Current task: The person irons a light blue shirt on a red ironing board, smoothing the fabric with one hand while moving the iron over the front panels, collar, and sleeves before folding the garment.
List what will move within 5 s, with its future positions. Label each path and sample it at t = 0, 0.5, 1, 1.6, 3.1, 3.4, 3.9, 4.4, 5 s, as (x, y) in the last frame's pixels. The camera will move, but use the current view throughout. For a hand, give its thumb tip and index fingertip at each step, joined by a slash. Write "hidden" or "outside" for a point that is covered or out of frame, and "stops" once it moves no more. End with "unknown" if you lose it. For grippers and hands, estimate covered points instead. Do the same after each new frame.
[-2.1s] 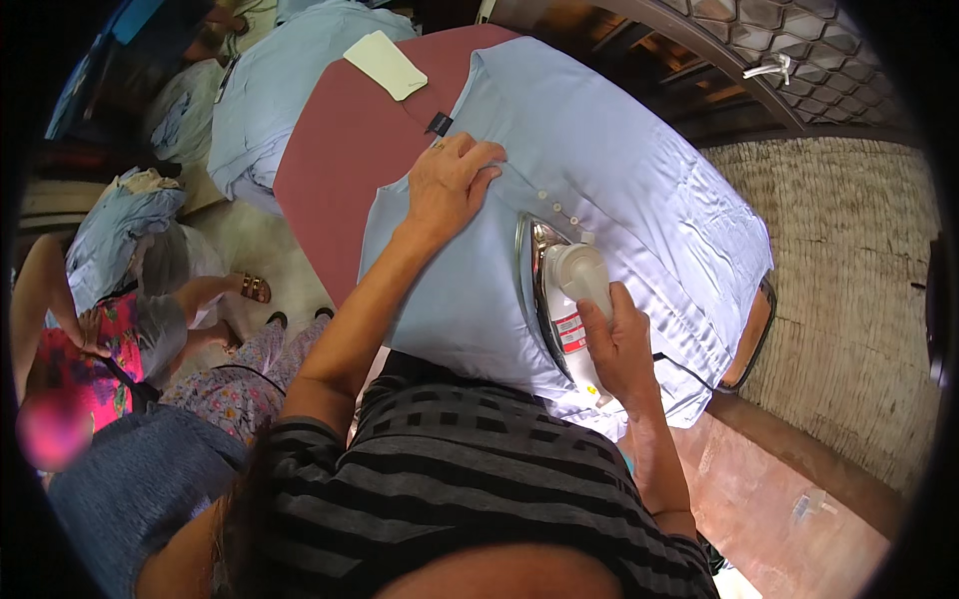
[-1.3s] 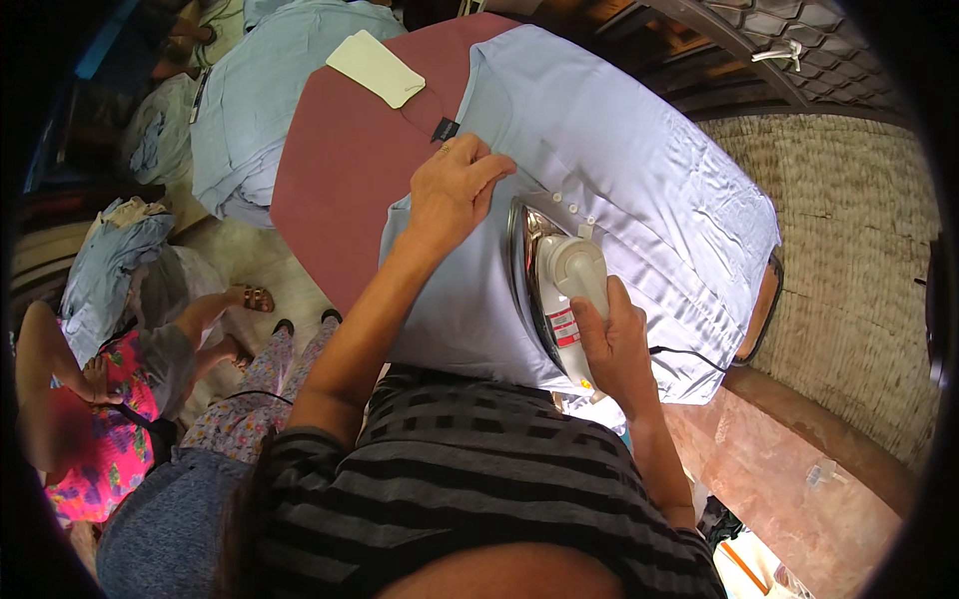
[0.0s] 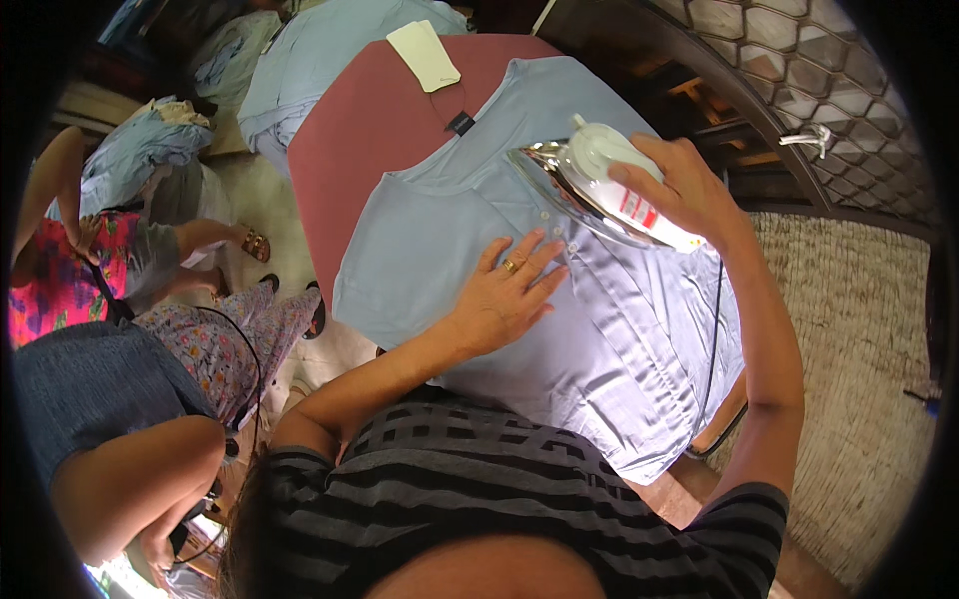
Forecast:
white electric iron: (611, 190) (585, 163) (553, 156) (522, 168) (553, 274) (515, 348) (523, 312) (601, 176) (573, 162)
left hand: (544, 309)/(562, 273) (560, 314)/(579, 283) (575, 329)/(589, 303) (600, 343)/(619, 308) (386, 223)/(371, 194) (395, 175)/(381, 161) (395, 175)/(381, 166) (540, 292)/(551, 270) (575, 304)/(583, 288)
right hand: (613, 168)/(628, 167) (603, 155)/(612, 146) (561, 148)/(576, 129) (537, 166)/(553, 140) (561, 250)/(584, 236) (525, 340)/(544, 334) (532, 297)/(541, 289) (596, 162)/(615, 153) (580, 152)/(596, 141)

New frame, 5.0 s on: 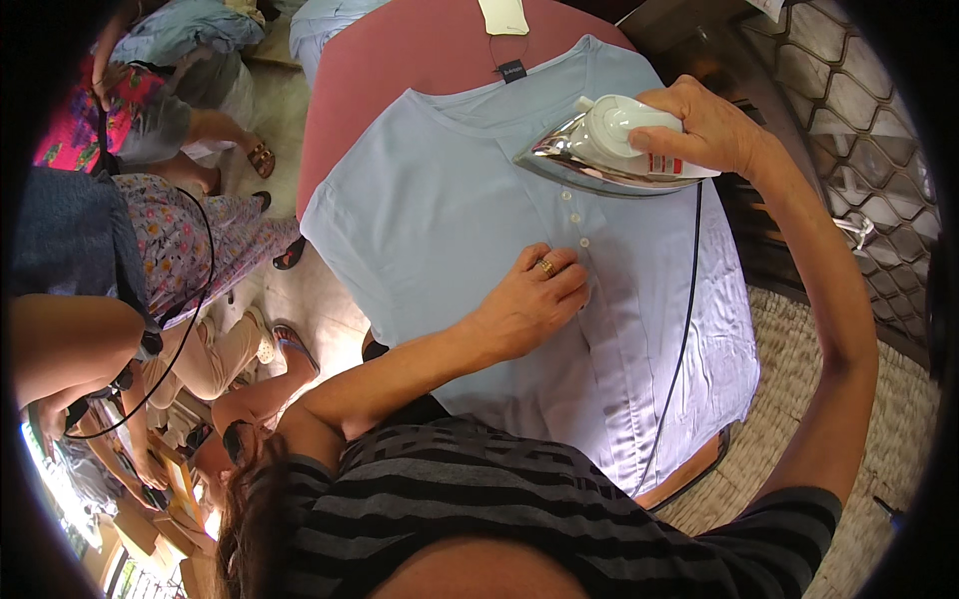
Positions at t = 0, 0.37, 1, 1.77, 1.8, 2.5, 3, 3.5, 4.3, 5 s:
white electric iron: (617, 150) (608, 151) (638, 158) (484, 191) (489, 190) (479, 167) (548, 376) (585, 339) (567, 362) (609, 220)
left hand: (565, 308)/(580, 292) (562, 310)/(577, 295) (564, 306)/(579, 293) (415, 117)/(443, 84) (414, 117)/(441, 85) (405, 111)/(435, 82) (530, 185)/(563, 145) (532, 185)/(556, 130) (504, 138)/(522, 99) (481, 115)/(490, 103)
right hand: (630, 138)/(647, 139) (629, 143)/(646, 140) (650, 139)/(659, 147) (524, 162)/(528, 167) (533, 156)/(537, 162) (520, 117)/(515, 123) (599, 381)/(574, 376) (626, 335)/(604, 342) (606, 355)/(590, 350) (656, 187)/(639, 215)

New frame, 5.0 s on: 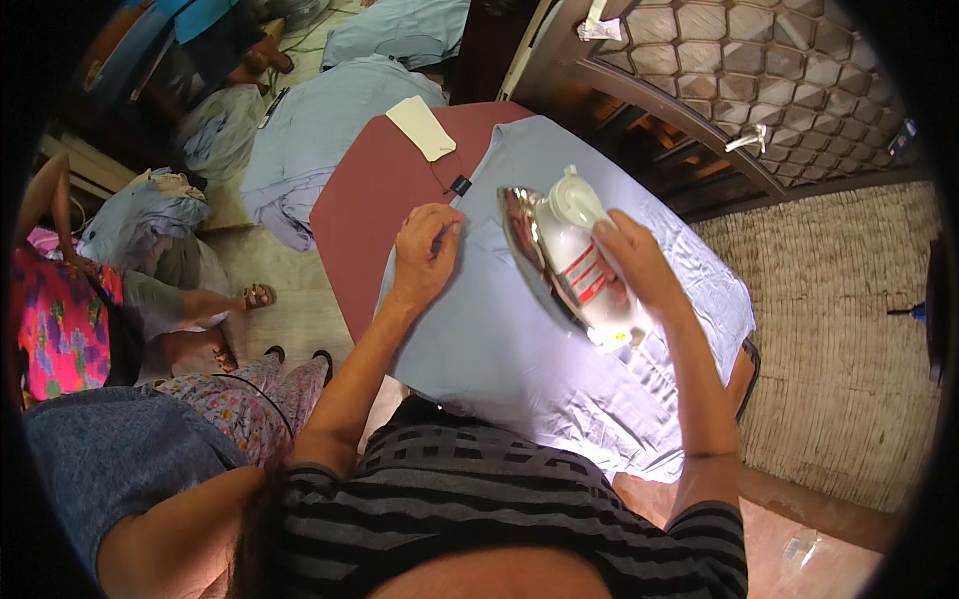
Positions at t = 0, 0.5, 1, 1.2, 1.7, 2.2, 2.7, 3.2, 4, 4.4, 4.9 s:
white electric iron: (575, 262) (552, 166) (575, 156) (585, 165) (567, 149) (558, 151) (558, 193) (536, 203) (452, 269) (431, 327) (520, 361)
left hand: (455, 229)/(457, 217) (449, 255)/(439, 218) (452, 255)/(440, 217) (451, 255)/(439, 217) (447, 252)/(439, 218) (442, 244)/(438, 215) (442, 246)/(433, 214) (411, 236)/(392, 231) (381, 303)/(370, 310) (339, 295)/(346, 288) (439, 230)/(434, 215)
right hand: (594, 226)/(592, 247) (554, 134)/(565, 155) (582, 121)/(588, 144) (594, 130)/(598, 154) (570, 110)/(580, 135) (563, 109)/(572, 130) (567, 171)/(577, 177) (551, 186)/(554, 178) (429, 235)/(449, 235) (422, 305)/(442, 305) (531, 344)/(530, 350)

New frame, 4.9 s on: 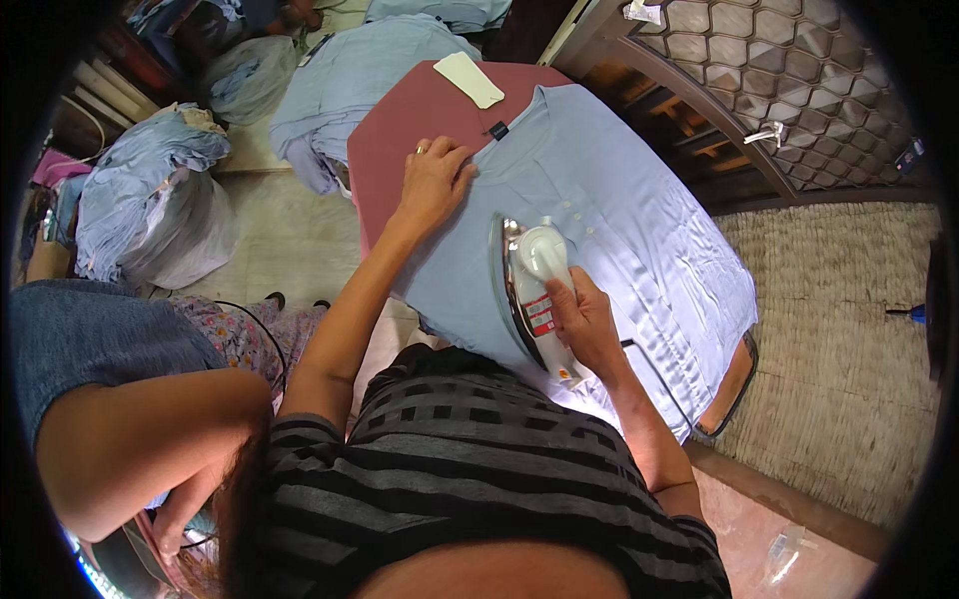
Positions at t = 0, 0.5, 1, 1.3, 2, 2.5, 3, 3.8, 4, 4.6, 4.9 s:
white electric iron: (539, 295) (516, 229) (482, 199) (484, 192) (544, 171) (542, 141) (541, 141) (638, 294) (633, 301) (670, 341) (672, 393)
left hand: (472, 168)/(468, 154) (481, 163)/(473, 154) (472, 155)/(468, 146) (471, 155)/(467, 146) (544, 93)/(538, 83) (561, 97)/(547, 94) (555, 97)/(543, 90) (555, 220)/(567, 179) (550, 218)/(565, 176) (547, 212)/(565, 170) (574, 282)/(597, 243)
right hand: (553, 278)/(549, 287) (524, 218)/(518, 217) (502, 200)/(499, 205) (514, 194)/(508, 201) (580, 181)/(565, 192) (571, 143)/(559, 163) (557, 141)/(549, 158) (649, 288)/(638, 302) (635, 285)/(630, 289) (681, 327)/(664, 335) (684, 389)/(673, 394)

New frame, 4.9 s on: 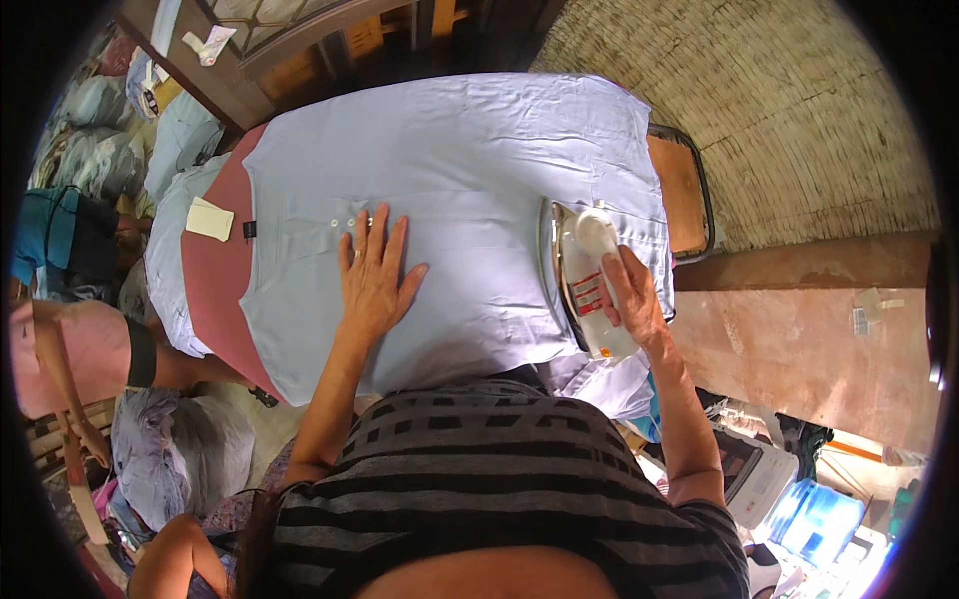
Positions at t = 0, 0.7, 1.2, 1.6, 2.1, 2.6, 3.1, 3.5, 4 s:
white electric iron: (587, 279) (709, 219) (703, 199) stops
light blue buttoned shirt: (447, 232) (447, 232) (457, 233) (434, 243) (431, 223) (378, 268) (317, 271) (628, 211) (704, 377)
left hand: (416, 262)/(400, 215) (370, 372)/(329, 366) (397, 379)/(395, 377) (439, 374)/(440, 360) (401, 398)/(396, 369) (249, 507)/(209, 464) (95, 482)/(67, 442) (143, 116)/(156, 55) (732, 298)/(733, 268)
right hand: (602, 260)/(601, 270) (728, 190)/(715, 200) (720, 167)/(716, 173) (537, 124)/(537, 94) (434, 81)/(441, 74) (448, 109)/(455, 80) (565, 71)/(554, 73) (869, 369)/(868, 359) (822, 507)/(826, 505)

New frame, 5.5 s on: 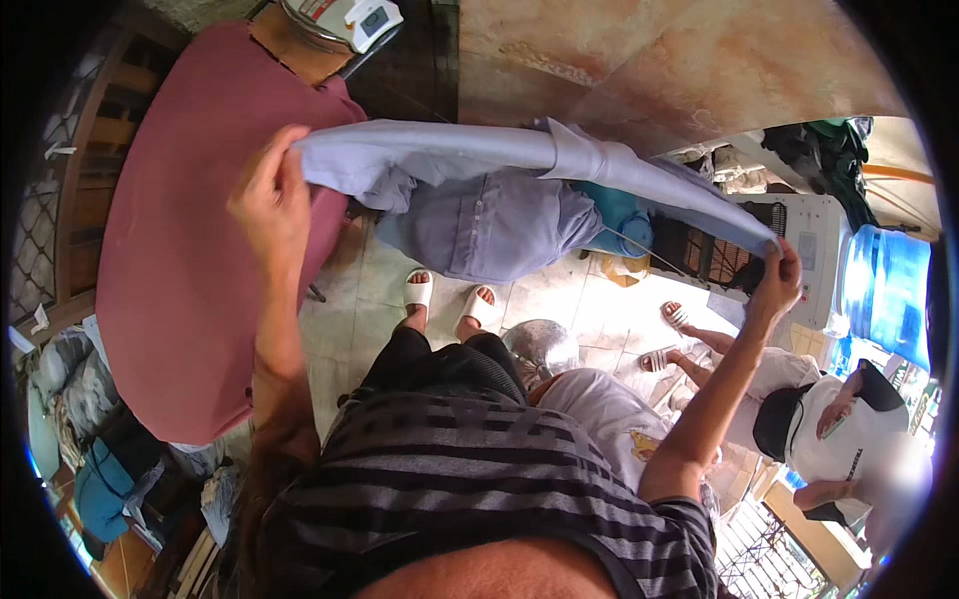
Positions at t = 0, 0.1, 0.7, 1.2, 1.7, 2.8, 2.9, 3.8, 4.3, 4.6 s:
light blue buttoned shirt: (517, 151) (520, 155) (488, 217) (485, 217) (485, 217) hidden hidden hidden hidden hidden
wrinkled light blue shirt: (115, 443) (115, 443) (115, 443) (115, 443) (115, 443) (115, 443) (115, 443) (139, 404) (123, 420) (102, 436)
left hand: (296, 150)/(306, 133) (289, 172)/(297, 155) (359, 251)/(349, 244) (433, 271)/(421, 246) (463, 293)/(481, 278) (161, 440)/(160, 439) (166, 437)/(164, 437) (182, 423)/(179, 421) (123, 443)/(120, 442) (94, 464)/(89, 468)
right hand: (769, 245)/(774, 236) (754, 253)/(760, 245) (614, 278)/(617, 274) (554, 248)/(555, 230) (503, 165)/(505, 162) (207, 252)/(192, 253) (200, 257)/(186, 259) (120, 379)/(116, 385) (137, 391)/(123, 382) (78, 390)/(76, 397)

